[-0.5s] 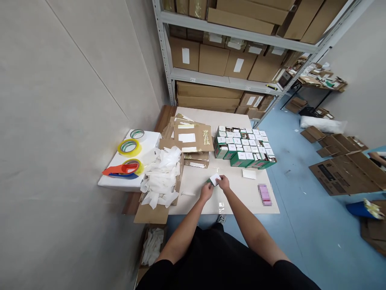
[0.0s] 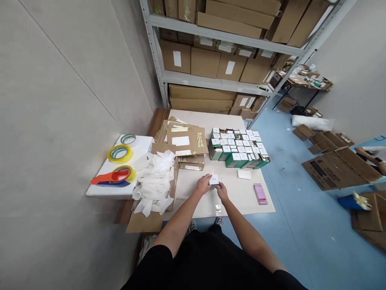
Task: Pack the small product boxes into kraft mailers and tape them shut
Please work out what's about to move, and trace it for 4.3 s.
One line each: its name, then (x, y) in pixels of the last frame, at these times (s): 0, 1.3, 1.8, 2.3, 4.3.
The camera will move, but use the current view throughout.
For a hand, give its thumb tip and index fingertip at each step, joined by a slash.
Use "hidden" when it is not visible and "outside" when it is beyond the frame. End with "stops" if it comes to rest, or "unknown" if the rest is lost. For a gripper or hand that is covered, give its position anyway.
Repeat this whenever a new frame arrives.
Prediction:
pale blue bottle: hidden hidden (213, 182) (213, 182) (232, 163)
left hand: (210, 186)/(213, 176) (210, 173)/(208, 173) (211, 179)/(211, 177) (212, 190)/(210, 175) unknown
right hand: (216, 185)/(216, 183) (216, 191)/(216, 182) (215, 185)/(216, 184) (219, 180)/(218, 185) (235, 155)/(239, 149)

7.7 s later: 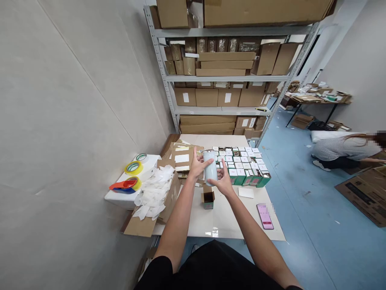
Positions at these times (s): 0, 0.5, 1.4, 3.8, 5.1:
pale blue bottle: (210, 168) (208, 167) (209, 178) (210, 198) hidden
left hand: (212, 159)/(195, 147) (211, 158)/(199, 147) (208, 171)/(210, 162) (207, 194)/(208, 191) (207, 203)/(208, 195)
right hand: (208, 180)/(223, 159) (207, 178)/(220, 158) (214, 187)/(217, 170) unknown

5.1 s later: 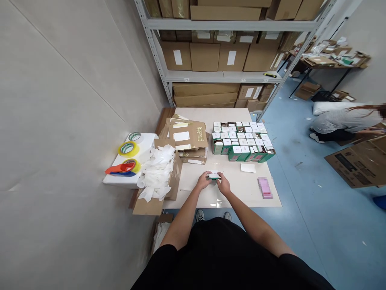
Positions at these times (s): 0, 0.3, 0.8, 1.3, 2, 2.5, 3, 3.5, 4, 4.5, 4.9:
small white and green product box: (213, 178) (213, 178) (213, 177) (207, 170) (204, 168) stops
orange and blue tape dispenser: (124, 168) (124, 168) (124, 168) (124, 168) (124, 168) (124, 168) (124, 168) (122, 172) (123, 171) (153, 161) (217, 162)
left hand: (211, 181)/(212, 174) (211, 181)/(212, 174) (211, 182)/(213, 174) (205, 177)/(207, 167) (201, 169)/(201, 162) (206, 160)/(202, 151) (157, 169)/(151, 161) (117, 186)/(113, 180) (100, 196)/(100, 190) (120, 179)/(117, 175) (191, 157)/(189, 151)
right hand: (218, 180)/(217, 174) (219, 180)/(217, 176) (218, 182)/(217, 177) (212, 178)/(210, 169) (213, 170)/(214, 163) (217, 160)/(216, 152) (174, 163)/(173, 154) (126, 175)/(124, 170) (123, 176)/(125, 172) (155, 170)/(156, 165) (218, 169)/(218, 166)

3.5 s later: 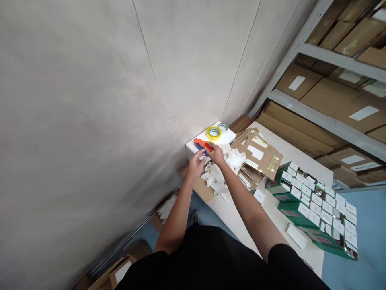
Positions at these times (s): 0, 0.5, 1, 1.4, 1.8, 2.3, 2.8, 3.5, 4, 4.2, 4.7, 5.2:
orange and blue tape dispenser: (204, 147) (203, 145) (237, 160) (291, 208) (289, 235) (284, 252) (296, 263) stops
kraft cardboard mailer: (262, 155) (262, 155) (262, 155) (262, 155) (262, 155) (262, 155) (262, 155) (262, 155) (260, 155) (255, 156) (256, 158) (274, 155)
left hand: (206, 158)/(206, 151) (195, 157)/(196, 152) (217, 157)/(216, 152) (282, 187)/(282, 180) (302, 215)/(302, 208) (301, 223)/(299, 217) (319, 230)/(318, 222) (292, 196)/(288, 184) (256, 149)/(255, 142) (249, 147)/(248, 143) (249, 145)/(249, 144) (265, 139)/(265, 137)
right hand: (207, 151)/(207, 146) (202, 150)/(204, 147) (237, 168)/(237, 165) (290, 217)/(289, 214) (289, 243)/(288, 239) (283, 259)/(282, 256) (295, 256)/(295, 252) (303, 201)/(299, 192) (279, 165)/(279, 159) (268, 162)/(269, 157) (263, 165)/(264, 162) unknown

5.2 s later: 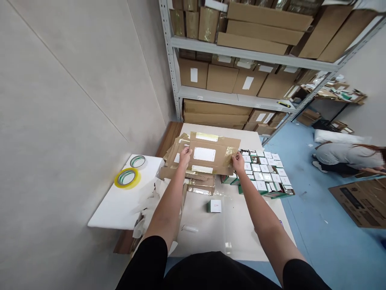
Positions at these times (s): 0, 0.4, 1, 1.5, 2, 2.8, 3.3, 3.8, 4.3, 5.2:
kraft cardboard mailer: (212, 155) (233, 160) (245, 199) (234, 218) (238, 220) (238, 219) (237, 220) (237, 218) stops
left hand: (192, 149)/(193, 146) (212, 154)/(211, 150) (229, 201)/(225, 194) (225, 229)/(219, 219) (230, 235)/(227, 220) (229, 232)/(228, 227) (228, 226)/(220, 210) (229, 224)/(229, 212) (234, 226)/(230, 214) (235, 231)/(232, 214)

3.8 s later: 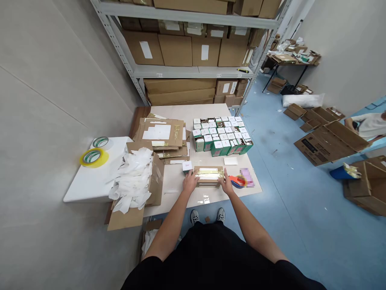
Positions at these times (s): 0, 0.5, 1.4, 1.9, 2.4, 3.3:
orange and blue tape dispenser: (237, 182) (237, 182) (237, 182) (236, 179) (236, 182) (233, 165)
kraft cardboard mailer: (209, 175) (209, 175) (209, 174) (210, 173) (211, 174) (217, 179)
left hand: (198, 177)/(198, 169) (202, 178)/(200, 171) (204, 182)/(201, 171) (203, 183)/(201, 170) (201, 187)/(201, 170) (214, 186)/(209, 175)
right hand: (218, 179)/(223, 169) (219, 179)/(219, 173) (217, 179)/(219, 171) (237, 179)/(237, 174) (235, 188)/(234, 185) (233, 169)/(234, 170)

